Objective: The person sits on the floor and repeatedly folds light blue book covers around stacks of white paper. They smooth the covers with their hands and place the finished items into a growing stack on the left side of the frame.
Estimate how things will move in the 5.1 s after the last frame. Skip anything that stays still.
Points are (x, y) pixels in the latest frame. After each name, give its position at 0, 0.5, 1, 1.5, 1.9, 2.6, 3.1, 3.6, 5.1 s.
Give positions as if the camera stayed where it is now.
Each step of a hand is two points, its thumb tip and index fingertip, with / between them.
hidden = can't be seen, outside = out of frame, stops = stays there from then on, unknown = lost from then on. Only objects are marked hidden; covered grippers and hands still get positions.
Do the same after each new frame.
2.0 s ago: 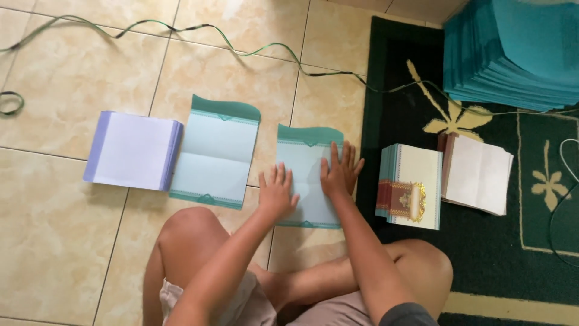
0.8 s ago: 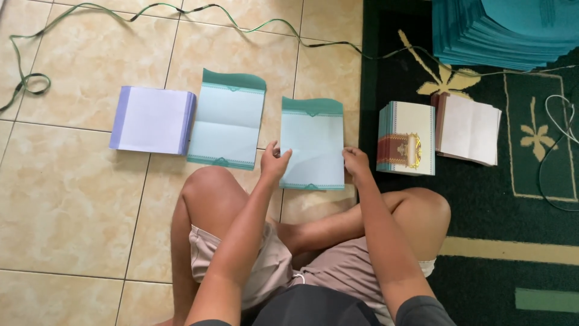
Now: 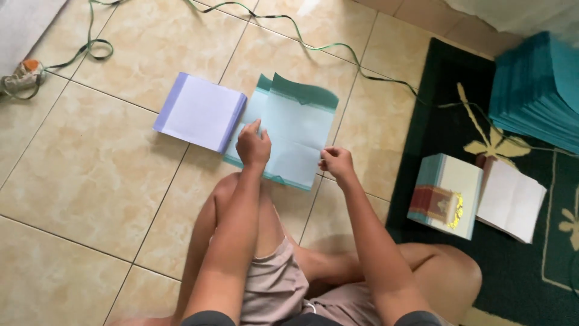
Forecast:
teal folding invitation card: (292, 134) (277, 126) (272, 126) (274, 131) stops
teal folding invitation card: (453, 197) (453, 197) (453, 197) (453, 197) (455, 195) (366, 171) (358, 165) (373, 168) (357, 183)
left hand: (263, 132)/(260, 121) (263, 129)/(246, 111) (291, 143)/(280, 124) (352, 163)/(349, 152) (367, 186)/(366, 179) (365, 178)/(354, 156) (351, 172)/(351, 150) (376, 188)/(357, 167) (352, 212)/(356, 179)
right hand: (322, 151)/(323, 151) (297, 147)/(297, 147) (297, 148)/(297, 148) (353, 168)/(353, 168) (425, 188)/(461, 189) (384, 184)/(378, 178) (364, 179)/(384, 170) (380, 178)/(383, 172) (369, 177)/(372, 160)

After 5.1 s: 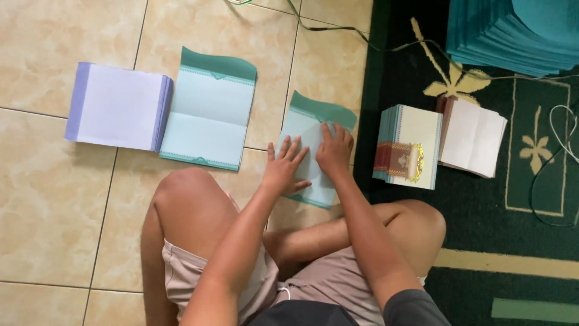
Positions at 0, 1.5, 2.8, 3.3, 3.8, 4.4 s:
teal folding invitation card: (314, 151) (306, 152) (307, 141) stops
left hand: (310, 186)/(308, 149) (295, 132)/(284, 109) (320, 174)/(315, 143) (293, 167)/(288, 142) (293, 167)/(286, 141) (324, 151)/(324, 131)
right hand: (324, 143)/(323, 124) (313, 132)/(329, 114) (302, 156)/(312, 131) (317, 144)/(342, 130) (302, 149)/(315, 132) (322, 149)/(340, 128)

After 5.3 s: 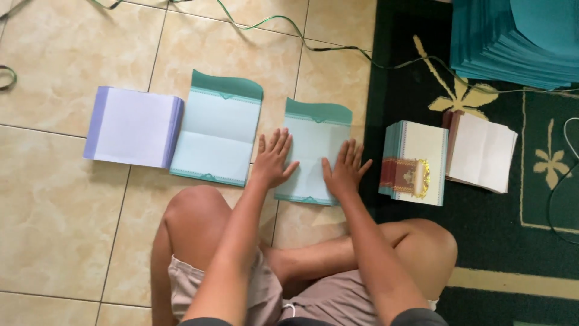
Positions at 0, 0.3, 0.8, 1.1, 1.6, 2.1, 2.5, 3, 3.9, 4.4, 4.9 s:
teal folding invitation card: (313, 153) (314, 151) (314, 151) (315, 152) (314, 153) (316, 152) (309, 161) (308, 159) (225, 128) (215, 128) (218, 127)
left hand: (299, 162)/(291, 136) (297, 164)/(292, 134) (298, 161)/(292, 133) (299, 160)/(292, 133) (286, 162)/(286, 137) (280, 162)/(264, 150) (274, 161)/(257, 149) (276, 160)/(264, 145) (205, 137)/(192, 126) (227, 137)/(216, 127) (246, 140)/(238, 129)
right hand: (322, 161)/(345, 143) (285, 163)/(300, 138) (324, 118)/(340, 98) (326, 132)/(349, 115) (347, 172)/(352, 165) (354, 167)/(361, 157) (345, 167)/(342, 161) (340, 170)/(341, 163) (259, 140)/(262, 139) (248, 138)/(255, 131) (248, 144)/(253, 137)

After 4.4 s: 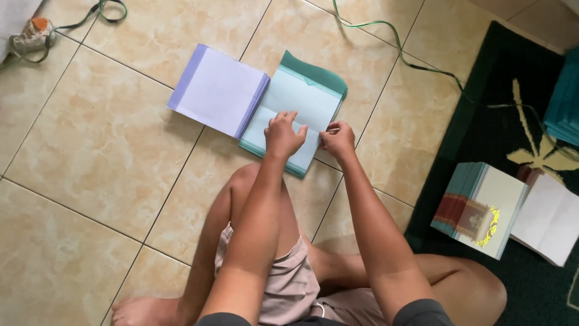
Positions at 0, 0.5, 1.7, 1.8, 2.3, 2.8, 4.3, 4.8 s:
teal folding invitation card: hidden hidden (414, 179) (415, 184) (409, 180) (391, 170) (373, 187) (373, 186)
left hand: (306, 126)/(295, 113) (323, 134)/(316, 121) (402, 199)/(391, 165) (399, 198)/(393, 167) (382, 181)/(378, 156) (361, 170)/(350, 150) (380, 171)/(371, 141) (373, 169)/(370, 140)
right hand: (321, 133)/(329, 127) (321, 139)/(326, 133) (431, 199)/(434, 185) (426, 200)/(431, 185) (432, 189)/(433, 187) (431, 187)/(433, 184) (382, 185)/(399, 168) (370, 162)/(384, 143)

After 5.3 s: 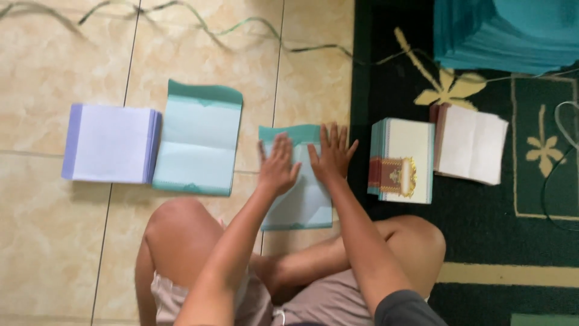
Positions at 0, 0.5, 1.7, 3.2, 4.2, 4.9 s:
teal folding invitation card: (296, 178) (294, 179) (296, 164) (299, 158) (301, 158) (291, 167)
left hand: (302, 163)/(290, 140) (279, 159)/(268, 137) (308, 212)/(303, 181) (285, 177)/(276, 155) (283, 171)/(261, 154) (289, 183)/(278, 162)
right hand: (308, 147)/(321, 126) (308, 147)/(321, 126) (308, 175)/(316, 156) (299, 174)/(308, 152) (327, 161)/(340, 149) (313, 180)/(325, 179)

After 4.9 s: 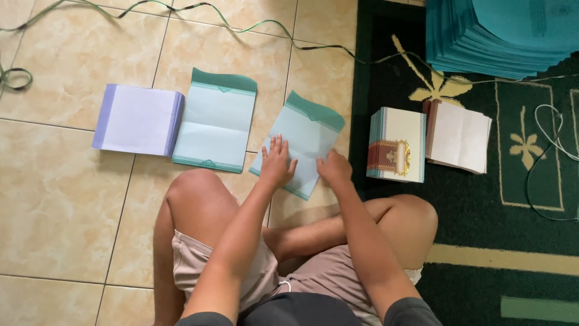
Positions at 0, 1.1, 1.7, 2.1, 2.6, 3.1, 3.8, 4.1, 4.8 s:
teal folding invitation card: (298, 147) (296, 146) (304, 151) (305, 153) (306, 152) (306, 154) (263, 127) (225, 119) (215, 119)
left hand: (296, 160)/(286, 142) (302, 168)/(287, 149) (305, 149)/(304, 130) (302, 125)/(299, 107) (298, 170)/(273, 152) (289, 157)/(270, 148) (224, 125)/(223, 118) (205, 117)/(190, 104) (227, 117)/(216, 107)
right hand: (317, 160)/(328, 160) (308, 144)/(322, 129) (308, 147)/(317, 129) (308, 147)/(318, 128) (327, 135)/(335, 125) (331, 152)/(339, 152) (293, 134)/(298, 133) (256, 124)/(260, 122) (246, 124)/(252, 119)

